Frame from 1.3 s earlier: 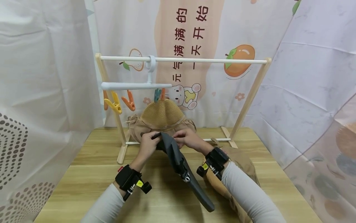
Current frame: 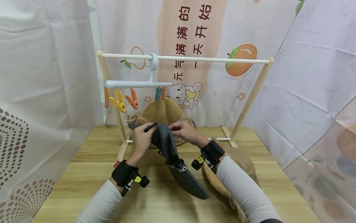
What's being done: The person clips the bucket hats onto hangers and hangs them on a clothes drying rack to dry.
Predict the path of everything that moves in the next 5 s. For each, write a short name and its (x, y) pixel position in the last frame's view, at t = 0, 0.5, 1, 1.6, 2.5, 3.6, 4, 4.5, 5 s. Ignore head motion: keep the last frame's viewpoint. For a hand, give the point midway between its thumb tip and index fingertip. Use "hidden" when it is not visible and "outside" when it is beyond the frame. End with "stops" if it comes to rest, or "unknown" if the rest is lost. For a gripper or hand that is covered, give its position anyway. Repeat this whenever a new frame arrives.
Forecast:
dark gray bucket hat: (171, 157) (168, 153) (163, 149) (159, 146) (158, 141) (155, 134) (156, 133) (155, 133) (154, 130)
left hand: (160, 125) (160, 123) (154, 120) (151, 120) (149, 118) (144, 114) (146, 111) (148, 107) (149, 104)
right hand: (170, 133) (170, 129) (170, 124) (169, 119) (167, 112) (165, 99) (161, 95) (159, 91) (157, 91)

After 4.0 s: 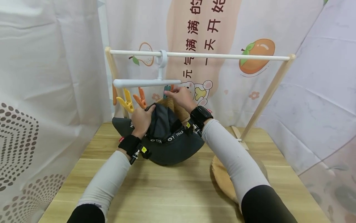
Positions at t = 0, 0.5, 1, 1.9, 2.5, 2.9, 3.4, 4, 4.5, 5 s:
dark gray bucket hat: (163, 133) (162, 132) (161, 129) (164, 125) (165, 126) (163, 127) stops
left hand: (154, 109) (155, 106) (157, 103) (161, 98) (162, 98) (159, 98) (157, 99) (165, 109) (170, 117) (174, 123)
right hand: (169, 93) (168, 89) (165, 89) (166, 93) (168, 96) (170, 100) (180, 106) (190, 118) (198, 126) (207, 137)

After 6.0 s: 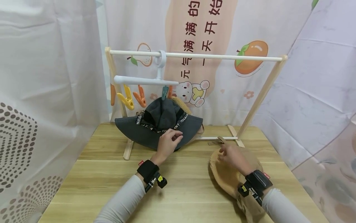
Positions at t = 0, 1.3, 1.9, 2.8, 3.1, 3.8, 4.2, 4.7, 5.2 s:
tan straw hat with cloth brim: (231, 180) (232, 178) (232, 178) (232, 181) (231, 183) (230, 184) (233, 187) (234, 186) (234, 184)
left hand: (185, 136) (196, 150) (208, 162) (215, 167) (215, 166) (214, 166) (215, 165) (216, 162) (216, 157)
right hand: (223, 157) (224, 166) (224, 166) (224, 169) (224, 169) (223, 169) (225, 170) (224, 167) (222, 161)

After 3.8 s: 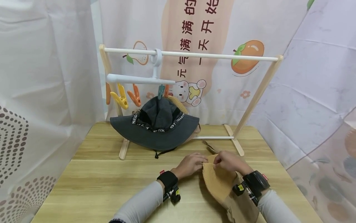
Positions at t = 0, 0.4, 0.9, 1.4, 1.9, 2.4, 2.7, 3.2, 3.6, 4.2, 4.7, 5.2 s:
tan straw hat with cloth brim: (226, 184) (229, 186) (230, 185) (229, 182) (230, 180) (226, 176) (221, 172) (211, 167) (203, 163) (195, 158) (187, 155) (181, 149)
left hand: (210, 165) (212, 164) (212, 161) (212, 157) (213, 152) (210, 146) (206, 142) (197, 137) (190, 133) (181, 130) (178, 127) (171, 124)
right hand: (219, 169) (221, 170) (220, 166) (218, 161) (216, 157) (212, 153) (208, 151) (204, 146) (201, 144) (198, 140) (195, 133) (190, 125)

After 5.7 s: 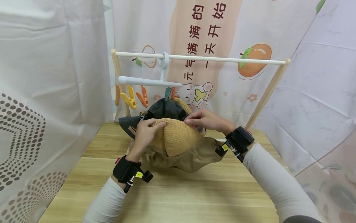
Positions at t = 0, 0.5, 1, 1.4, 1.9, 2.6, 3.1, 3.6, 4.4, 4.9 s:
tan straw hat with cloth brim: (178, 146) (172, 142) (167, 137) (164, 137) (160, 135) (159, 134) (157, 130) (158, 132) (162, 133) hidden
orange clothespin: (143, 97) (143, 97) (143, 97) (143, 97) (144, 97) (148, 100) (146, 99) (146, 101) (151, 104) hidden
left hand: (168, 121) (160, 118) (154, 114) (152, 113) (150, 113) (148, 116) (147, 110) (147, 108) (150, 110) unknown
right hand: (188, 123) (180, 119) (169, 111) (155, 102) (142, 97) (146, 94) (146, 100) (147, 101) (156, 106) unknown

